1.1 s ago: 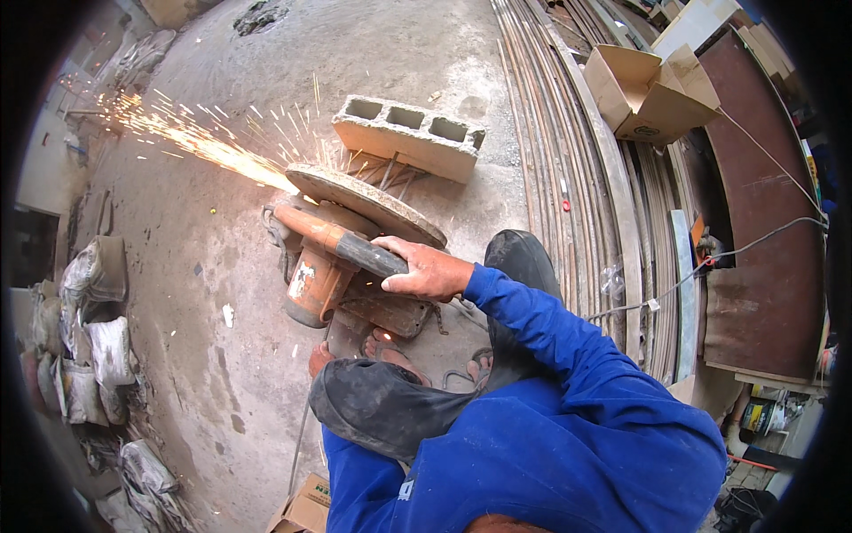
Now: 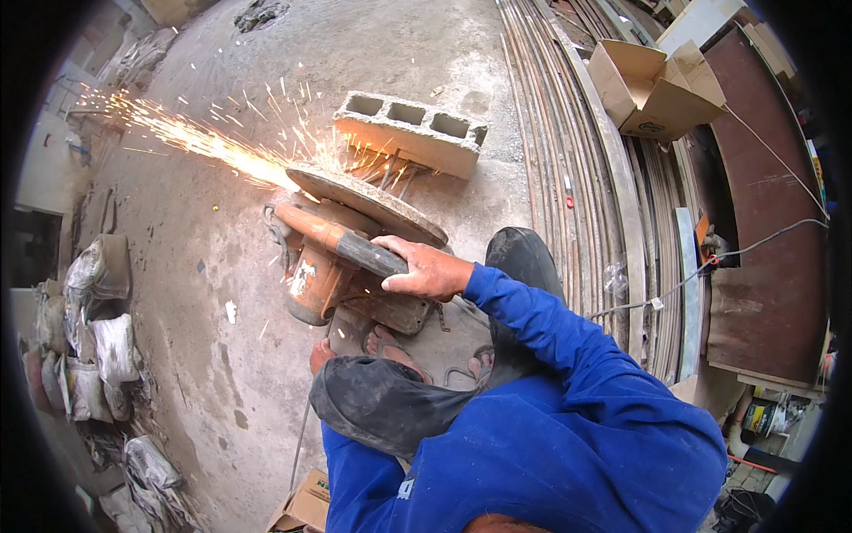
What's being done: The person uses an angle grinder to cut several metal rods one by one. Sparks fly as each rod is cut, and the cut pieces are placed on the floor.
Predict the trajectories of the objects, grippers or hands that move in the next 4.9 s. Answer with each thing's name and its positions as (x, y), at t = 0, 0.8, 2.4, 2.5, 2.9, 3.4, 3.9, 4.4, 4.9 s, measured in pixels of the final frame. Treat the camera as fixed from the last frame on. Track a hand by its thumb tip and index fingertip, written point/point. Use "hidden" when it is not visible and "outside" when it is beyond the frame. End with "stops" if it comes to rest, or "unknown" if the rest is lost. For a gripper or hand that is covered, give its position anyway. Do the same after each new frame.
orange chop saw: (335, 244) (335, 243) (329, 234) (325, 233) (306, 216) (299, 213) (277, 202) (257, 200) (251, 191)
long metal rod: (326, 336) (325, 335) (332, 339) (332, 339) (328, 349) (333, 355) (331, 354) (332, 350) (337, 345)
left hand: (325, 339)/(325, 346) (324, 341)/(324, 343) (330, 347)/(331, 353) (330, 343)/(330, 348) (328, 360)/(321, 361) (326, 390)/(321, 388) (324, 393)/(314, 387) (329, 391)/(317, 386) (334, 387)/(320, 384)
right hand: (388, 288)/(375, 245) (388, 288)/(375, 245) (370, 289)/(354, 245) (357, 275)/(347, 234) (276, 230)/(286, 222) (255, 213)/(262, 208) (182, 190)/(198, 186) (150, 171)/(151, 159) (162, 160)/(157, 153)

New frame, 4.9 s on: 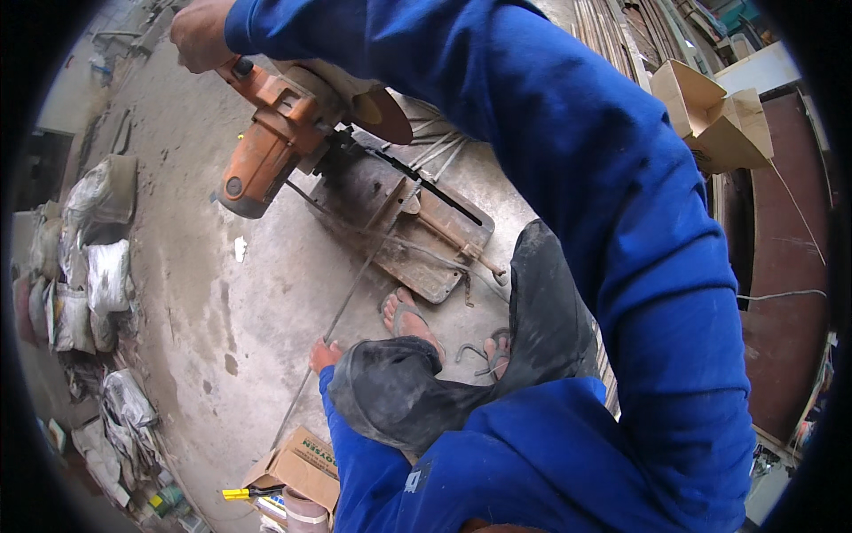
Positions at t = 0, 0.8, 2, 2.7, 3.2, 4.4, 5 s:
long metal rod: (346, 300) (341, 307) (341, 314) (336, 312) (336, 315) (343, 316) (335, 308)
bunch of short metal rod pieces: (434, 149) (426, 153) (436, 152) (441, 157) (528, 213) (532, 222) (532, 222)
pair of short metal rod pieces: hidden (407, 120) (407, 120) (407, 120) (407, 120) (398, 129) (537, 208)
right hand: (205, 60)/(199, 54) (447, 153)/(429, 134) (453, 161)/(448, 145) (452, 167)/(456, 168) (518, 230)/(532, 207) (419, 133)/(420, 130) (540, 233)/(544, 229)

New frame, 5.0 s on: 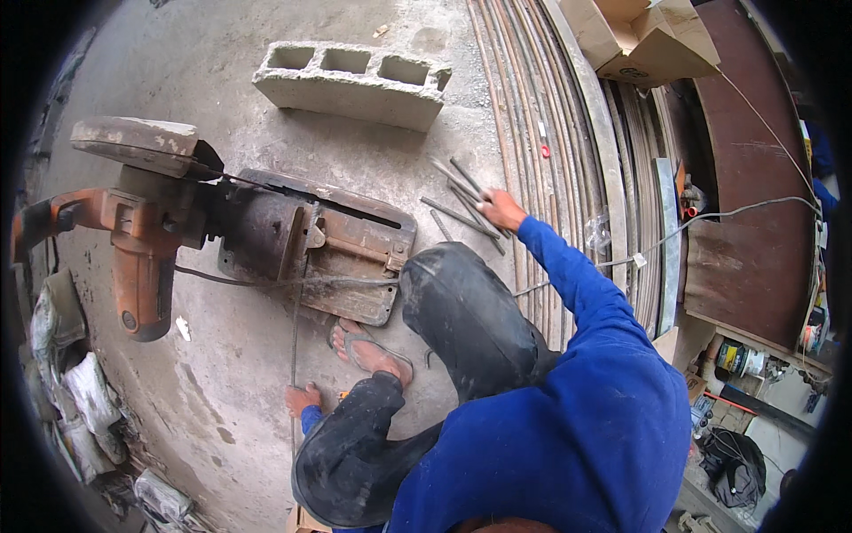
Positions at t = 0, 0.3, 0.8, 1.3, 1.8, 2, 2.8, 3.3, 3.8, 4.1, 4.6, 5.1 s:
orange chop saw: (153, 216) (153, 216) (153, 216) (152, 207) (178, 204) (195, 218) (234, 272) (242, 268) (247, 248) (245, 248) (243, 248) (250, 251)
long metal rod: (294, 346) (293, 349) (302, 341) (306, 348) (297, 347) (296, 346) (285, 337) (283, 331) (285, 302) stops
left hand: (311, 386)/(287, 388) (312, 383)/(291, 385) (313, 377)/(295, 377) (300, 407)/(297, 408) (290, 392)/(291, 394) (289, 382)/(290, 384) (281, 351)/(281, 359) stops
right hand: (472, 206)/(476, 200) (487, 206)/(497, 189) unknown

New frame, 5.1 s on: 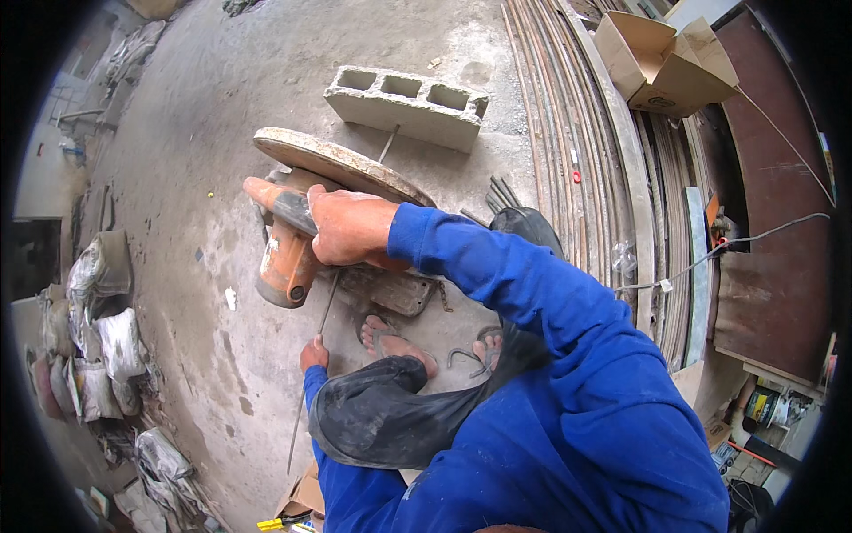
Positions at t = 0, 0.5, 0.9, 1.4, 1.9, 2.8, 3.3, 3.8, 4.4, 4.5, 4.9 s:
orange chop saw: (310, 219) (314, 224) (318, 226) (322, 229) (325, 229) (323, 230) (320, 229) (323, 229) (321, 233) stops
right hand: (326, 241)/(325, 208) (338, 253)/(341, 216) (350, 261)/(353, 219) (361, 266)/(360, 220) stops

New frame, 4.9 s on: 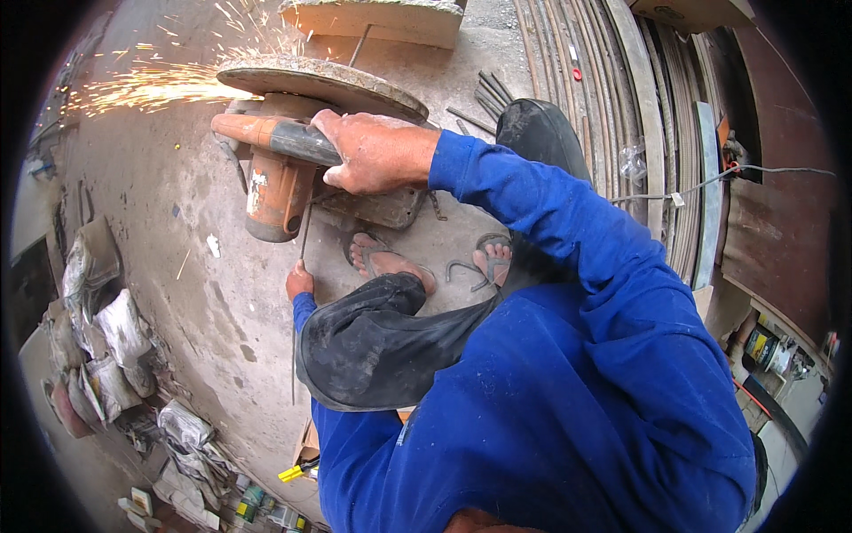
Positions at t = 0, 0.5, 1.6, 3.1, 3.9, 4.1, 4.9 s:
long metal rod: (306, 220) (309, 220) (311, 228) (309, 226) (302, 227) (303, 228) (310, 242)
right hand: (333, 179)/(329, 133) (336, 177)/(329, 131) (338, 182)/(329, 130) (338, 179)/(331, 131) (333, 183)/(331, 140) (334, 183)/(331, 141) (360, 170)/(333, 121)

